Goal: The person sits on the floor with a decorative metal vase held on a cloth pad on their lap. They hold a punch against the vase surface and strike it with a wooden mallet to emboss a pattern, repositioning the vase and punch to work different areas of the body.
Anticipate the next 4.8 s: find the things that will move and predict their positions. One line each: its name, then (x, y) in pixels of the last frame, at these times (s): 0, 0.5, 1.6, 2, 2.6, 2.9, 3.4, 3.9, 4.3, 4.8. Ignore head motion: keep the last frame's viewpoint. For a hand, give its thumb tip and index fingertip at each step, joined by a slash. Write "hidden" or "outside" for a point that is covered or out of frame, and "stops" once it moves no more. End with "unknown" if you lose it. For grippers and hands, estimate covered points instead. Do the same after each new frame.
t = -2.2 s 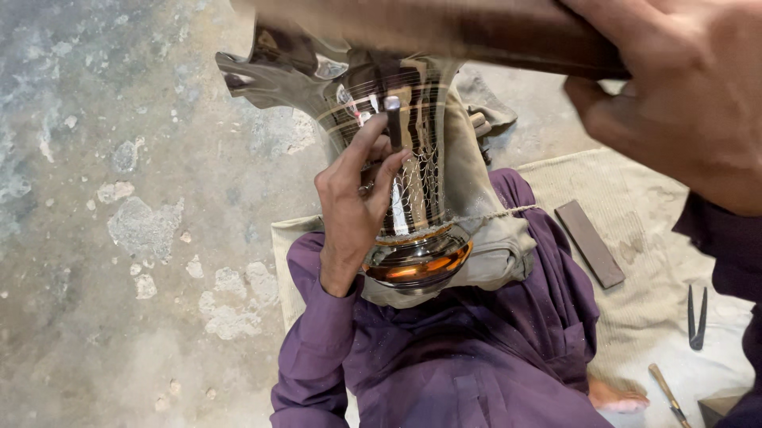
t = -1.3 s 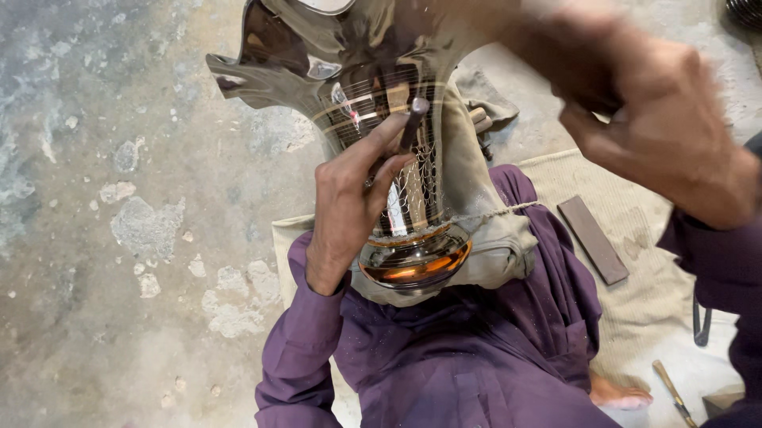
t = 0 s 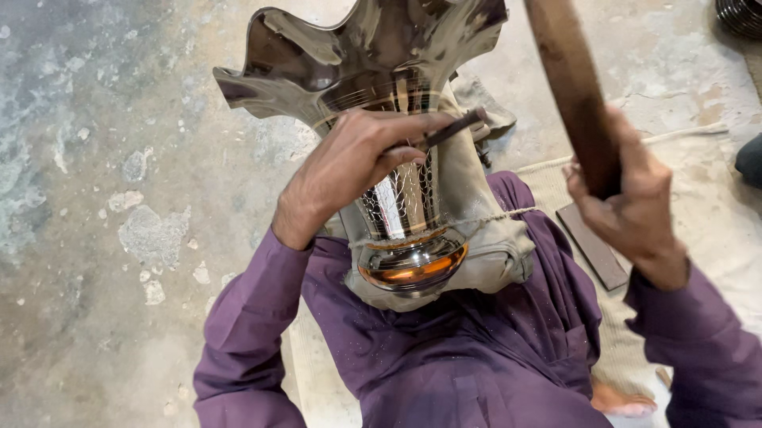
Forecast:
dark steel punch: (450, 130) (460, 140) (408, 105) (399, 113) (400, 112) (400, 111) (402, 114) (428, 116) (442, 121) (370, 107)
wooden stick mallet: (574, 86) (544, 153) (616, 20) (508, 57) (505, 45) (513, 43) (506, 68) (536, 74) (537, 100) (589, 76)
left hand: (423, 164)/(451, 119) (428, 166)/(460, 127) (408, 141)/(397, 90) (408, 143)/(395, 103) (412, 145)/(392, 103) (408, 145)/(390, 101) (407, 146)/(393, 102) (418, 151)/(418, 102) (429, 152)/(437, 109) (392, 137)/(363, 98)
right hand: (567, 158)/(599, 98) (557, 195)/(576, 155) (600, 78)/(612, 22) (603, 75)/(572, 6) (606, 79)/(561, 6) (618, 77)/(581, 4) (598, 88)/(569, 21) (597, 105)/(591, 54) (595, 136)/(590, 92) (615, 126)/(627, 64)

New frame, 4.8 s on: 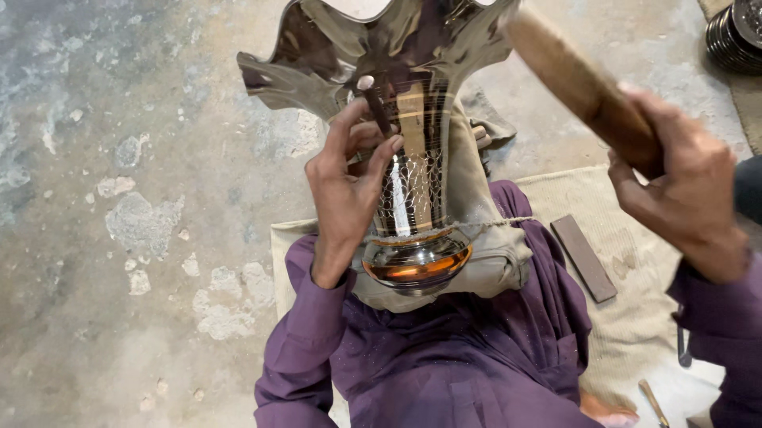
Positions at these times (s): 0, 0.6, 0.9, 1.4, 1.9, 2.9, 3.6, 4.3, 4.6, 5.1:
dark steel punch: (379, 108) (381, 117) (380, 117) (385, 117) (398, 106) (423, 105) (441, 116) (451, 117) (457, 122) (469, 135)
wooden stick mallet: (589, 95) (474, 58) (451, 46) (467, 45) (516, 36) (599, 63) (570, 87) (551, 133) (576, 118) (592, 138)
left hand: (397, 140)/(372, 98) (402, 138)/(370, 103) (405, 142)/(371, 111) (406, 142)/(373, 109) (410, 139)/(387, 93) (419, 149)/(418, 91) (431, 151)/(441, 98) (433, 152)/(451, 103) (434, 159)/(460, 112) (434, 162)/(468, 124)
right hand: (611, 144)/(626, 85) (602, 59)/outside (577, 34)/(542, 5) (594, 48)/(557, 4) (627, 53)/(594, 3) (618, 115)/(627, 43) (631, 133)/(634, 72) (596, 175)/(592, 121) (573, 185)/(610, 124) (571, 180)/(613, 141)

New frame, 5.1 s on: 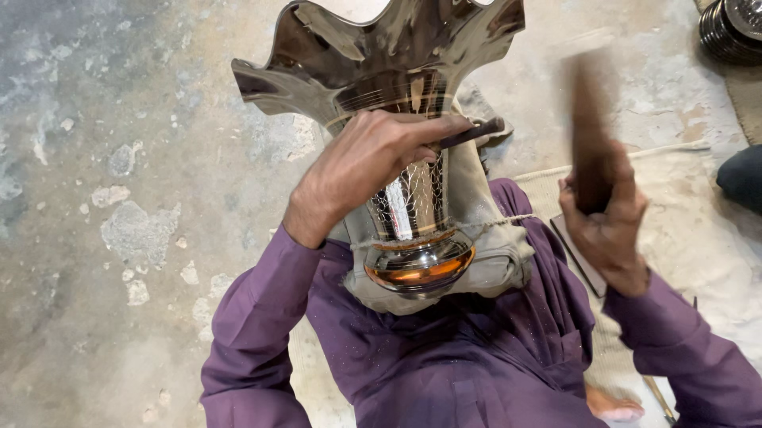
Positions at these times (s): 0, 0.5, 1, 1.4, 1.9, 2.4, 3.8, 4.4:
dark steel punch: (467, 134) (454, 120) (444, 106) (433, 101) (405, 107) (408, 119) (442, 112) (452, 124)
wooden stick mallet: (589, 133) (623, 81) (591, 109) (617, 50) (645, 23) (558, 17) (586, 65) (576, 92)
left hand: (432, 162)/(465, 123) (429, 154)/(451, 106) (427, 143)/(436, 97) (421, 144)/(425, 93) (411, 145)/(396, 100) (411, 150)/(398, 109) (429, 149)/(437, 97) (434, 154)/(451, 106)
right hand: (569, 175)/(610, 135) (575, 160)/(609, 104) (595, 151)/(595, 86) (606, 120)/(626, 46) (634, 67)/outside (640, 49)/outside (615, 135)/(644, 57) (623, 129)/(636, 74)

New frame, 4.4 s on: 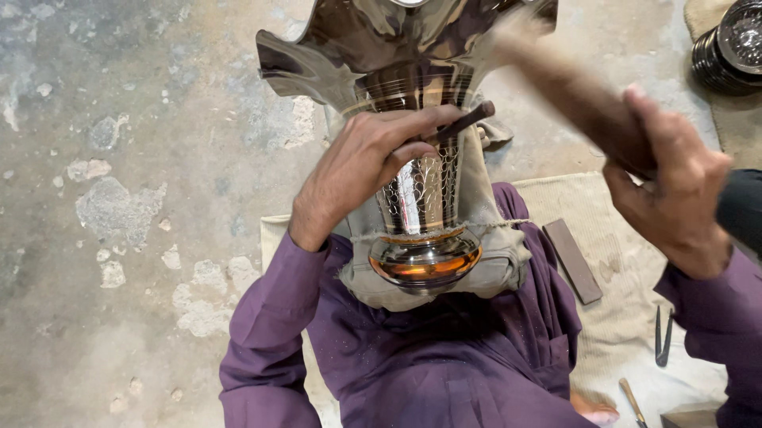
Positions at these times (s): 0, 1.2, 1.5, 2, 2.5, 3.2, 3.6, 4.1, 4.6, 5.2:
dark steel punch: (461, 124) (387, 114) (383, 120) (373, 131) (369, 138) (383, 115) (396, 114) (424, 100) (425, 103) (392, 106)
wooden stick mallet: (577, 105) (438, 17) (437, 46) (415, 27) (366, 48) (526, 3) (457, 34) (547, 15) (528, 39) (571, 8)
left hand: (439, 152)/(462, 106) (407, 142)/(377, 107) (406, 143)/(369, 112) (405, 143)/(364, 127) (404, 143)/(364, 129) (409, 140)/(372, 106) (415, 142)/(384, 103) (425, 139)/(416, 92) (426, 135)/(421, 92) (413, 138)/(382, 98)
right hand: (618, 144)/(637, 92) (575, 39)/(576, 27) (559, 21)/(511, 1) (556, 36)/(542, 13) (502, 23)/(481, 20) (563, 17)/(563, 4) (596, 26)/outside (666, 39)/outside (652, 53)/(614, 3) (645, 40)/(608, 8)

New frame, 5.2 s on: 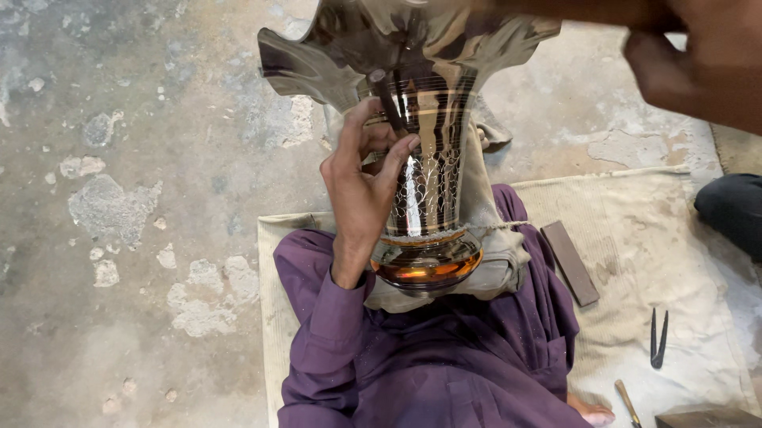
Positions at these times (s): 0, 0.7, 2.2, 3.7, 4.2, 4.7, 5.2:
dark steel punch: (392, 106) (400, 110) (375, 124) (463, 143) (457, 136) (423, 111) (392, 112)
wooden stick mallet: (571, 11) (498, 32) (333, 26) (574, 128) (548, 108) (545, 52) (463, 22)
left hand: (412, 139)/(382, 98) (422, 137)/(392, 95) (404, 140)/(366, 111) (435, 163)/(462, 130) (433, 158)/(456, 118) (422, 150)/(416, 104) (412, 147)/(383, 107)
right hand: (645, 43)/(608, 10) (633, 44)/(614, 14) (532, 22)/(540, 5) (632, 150)/(634, 112) (634, 135)/(631, 83) (634, 97)/(613, 41) (559, 48)/(526, 13)

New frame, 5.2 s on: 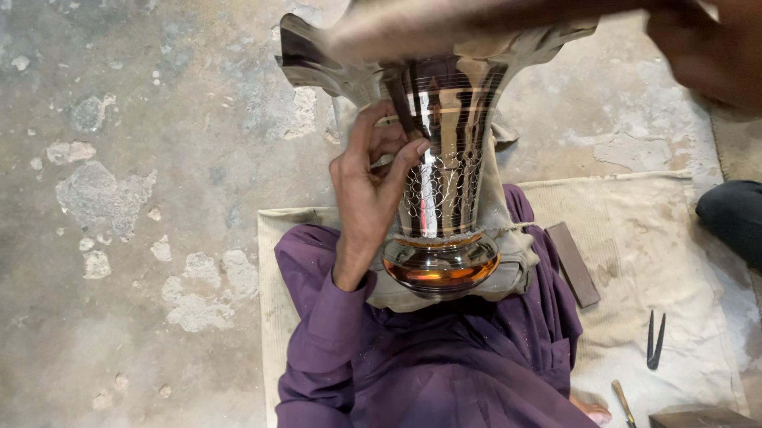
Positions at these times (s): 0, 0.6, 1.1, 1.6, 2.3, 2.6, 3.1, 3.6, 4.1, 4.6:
shiny metal vase with ruffled rim: (441, 119) (441, 119) (441, 119) (441, 119) (441, 119) (441, 119) (441, 119) (441, 119) (409, 112) (403, 90)
dark steel punch: (402, 107) (380, 133) (368, 136) (366, 138) (385, 138) (348, 141) (233, 187) (253, 68) outside outside
wooden stick mallet: (482, 17) (345, 56) (398, 64) (384, 63) (428, 66) (454, 71) (586, 211) (550, 245) hidden hidden
thin twisted rope: (487, 231) (487, 231) (487, 231) (487, 231) (487, 231) (487, 231) (487, 231) (487, 231) (482, 182) (512, 225)
left hand: (421, 144)/(393, 102) (411, 150)/(371, 120) (408, 150)/(365, 127) (406, 151)/(361, 128) (408, 156)/(381, 119) (371, 152)/(335, 130) (263, 190)/(229, 174) (313, 58)/(279, 35) outside outside
right hand: (579, 48)/(548, 10) (515, 32)/(463, 4) (477, 48)/(441, 24) (458, 39)/(419, 18) (562, 24)/outside (578, 34)/(494, 1) (561, 232)/(579, 204) (524, 226)/(527, 197) (521, 127)/(518, 129) (481, 308)/(453, 306)

